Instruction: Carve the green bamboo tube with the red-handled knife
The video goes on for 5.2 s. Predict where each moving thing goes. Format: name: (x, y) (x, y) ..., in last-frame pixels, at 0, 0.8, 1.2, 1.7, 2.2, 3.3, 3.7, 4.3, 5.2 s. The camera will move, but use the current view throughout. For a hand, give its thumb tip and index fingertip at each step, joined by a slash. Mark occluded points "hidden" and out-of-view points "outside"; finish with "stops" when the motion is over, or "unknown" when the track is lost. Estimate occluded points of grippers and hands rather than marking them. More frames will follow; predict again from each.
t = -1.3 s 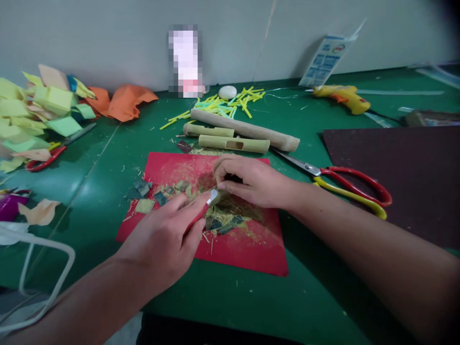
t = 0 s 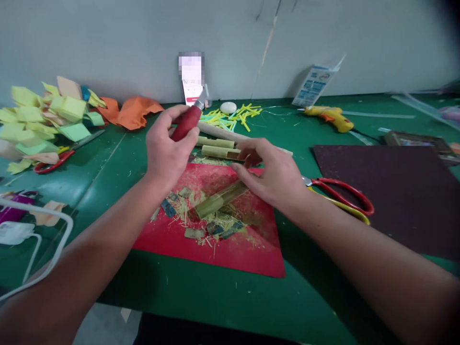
red-handled carving knife: (188, 121) (298, 144) (296, 148) (280, 162) (282, 159) (257, 154) (266, 152) stops
dark green bamboo tube: (219, 200) (229, 193) (231, 193) (226, 188) (230, 189) (226, 191) stops
left hand: (199, 128)/(192, 112) (229, 190)/(213, 189) (225, 198)/(219, 196) (221, 194)/(225, 182) (229, 194)/(230, 186) stops
right hand: (236, 164)/(235, 152) (261, 135)/(261, 141) (251, 147)/(255, 152) (240, 166)/(244, 177) (243, 171)/(247, 181) (234, 179)/(242, 180) (232, 168)/(241, 174) (235, 171)/(246, 181) (235, 172)/(247, 181)

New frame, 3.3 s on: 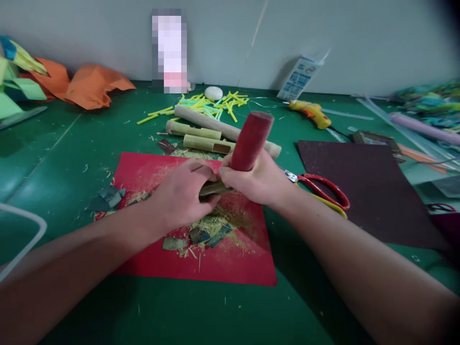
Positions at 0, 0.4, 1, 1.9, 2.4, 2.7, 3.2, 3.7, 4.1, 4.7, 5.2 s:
red-handled carving knife: (248, 147) (260, 145) (260, 142) (261, 145) (258, 146) (258, 145) (259, 150) (264, 146) (259, 149) (267, 144) (270, 148)
dark green bamboo tube: (211, 189) (209, 183) (210, 185) (211, 186) (211, 187) (210, 186) (210, 185) (210, 185) (210, 185) (212, 186) (210, 179)
left hand: (214, 193)/(216, 184) (213, 189)/(215, 183) (214, 192)/(213, 183) (214, 191)/(213, 184) (215, 192)/(214, 187) (214, 192)/(213, 185) (214, 190)/(212, 188) (216, 191)/(214, 187) (214, 192)/(213, 190) (215, 190)/(214, 185) (216, 183)/(210, 184)
right hand: (221, 176)/(231, 177) (220, 163)/(229, 170) (222, 166)/(235, 179) (222, 168)/(236, 179) (224, 173)/(237, 180) (225, 172)/(236, 180) (219, 174)/(233, 180) (223, 168)/(235, 179) (226, 175)/(237, 179) (220, 162)/(231, 172) (224, 167)/(234, 180)

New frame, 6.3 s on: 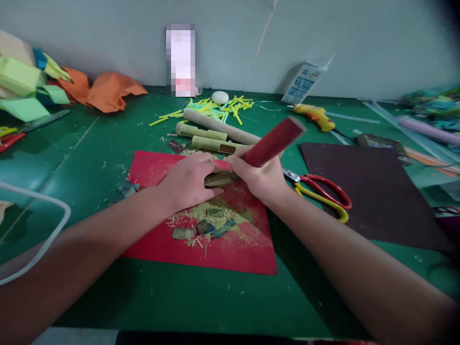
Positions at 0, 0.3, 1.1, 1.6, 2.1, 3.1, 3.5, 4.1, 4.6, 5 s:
right hand: (228, 157)/(235, 165) (229, 163)/(238, 174) (226, 160)/(234, 169) (228, 170)/(238, 177) (227, 169)/(238, 176) (231, 163)/(238, 172) (230, 168)/(239, 176) (228, 166)/(238, 174) (231, 164)/(239, 175) (226, 164)/(237, 172)

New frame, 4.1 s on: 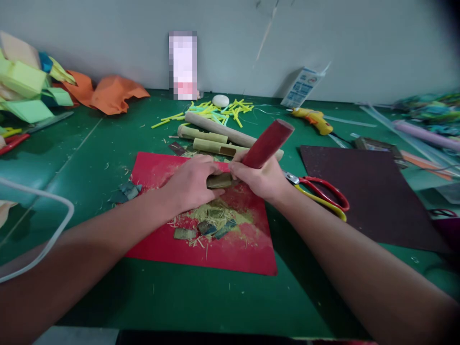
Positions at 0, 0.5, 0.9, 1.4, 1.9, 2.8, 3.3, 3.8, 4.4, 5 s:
red-handled carving knife: (262, 149) (267, 147) (263, 149) (271, 147) (276, 150) (290, 156) (280, 159) (292, 165) (285, 143) (284, 152)
right hand: (229, 167)/(238, 176) (232, 166)/(240, 176) (227, 166)/(238, 174) (232, 156)/(240, 168) (232, 156)/(242, 167) (240, 150)/(244, 156) (247, 157)/(241, 145) (252, 154)/(245, 150) (246, 149)/(254, 155) (245, 154)/(245, 153)

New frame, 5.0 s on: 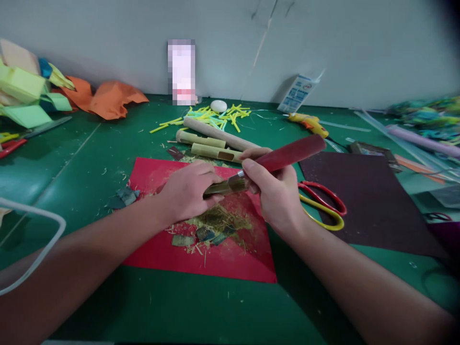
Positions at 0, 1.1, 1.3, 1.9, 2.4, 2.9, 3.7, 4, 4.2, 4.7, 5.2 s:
red-handled carving knife: (280, 158) (271, 172) (272, 170) (265, 166) (267, 162) (257, 161) (259, 153) (258, 153) (258, 157) (259, 157) (262, 158)
right hand: (242, 160)/(242, 159) (231, 169)/(234, 178) (231, 167)/(234, 177) (228, 170)/(232, 178) (230, 166)/(234, 176) (226, 166)/(231, 175) (227, 164)/(234, 171) (227, 164)/(233, 173) (226, 170)/(236, 180) (227, 165)/(234, 174) (228, 165)/(234, 176)

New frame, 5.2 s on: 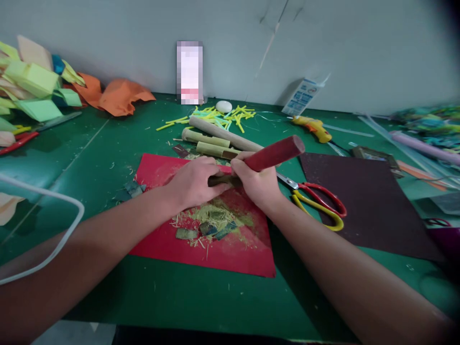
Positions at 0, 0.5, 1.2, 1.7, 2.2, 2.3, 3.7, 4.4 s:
red-handled carving knife: (267, 157) (252, 178) (277, 159) (236, 195) (193, 155) (194, 156) (201, 179) (198, 174)
dark green bamboo tube: (221, 179) (216, 176) (222, 178) (216, 197) (219, 184) (219, 183) (230, 189) (227, 189)
left hand: (228, 184)/(220, 182) (223, 180)/(217, 182) (226, 187)/(220, 178) (247, 206)/(251, 179) (214, 150)/(205, 148) (214, 150)/(208, 151) (222, 184)/(225, 179) (220, 185)/(227, 183)
right hand: (232, 163)/(239, 174) (224, 171)/(228, 180) (237, 160)/(240, 174) (226, 186)/(229, 186) (230, 190)/(232, 173) (230, 190)/(232, 175) (237, 194)/(230, 182) (227, 196)/(229, 186)

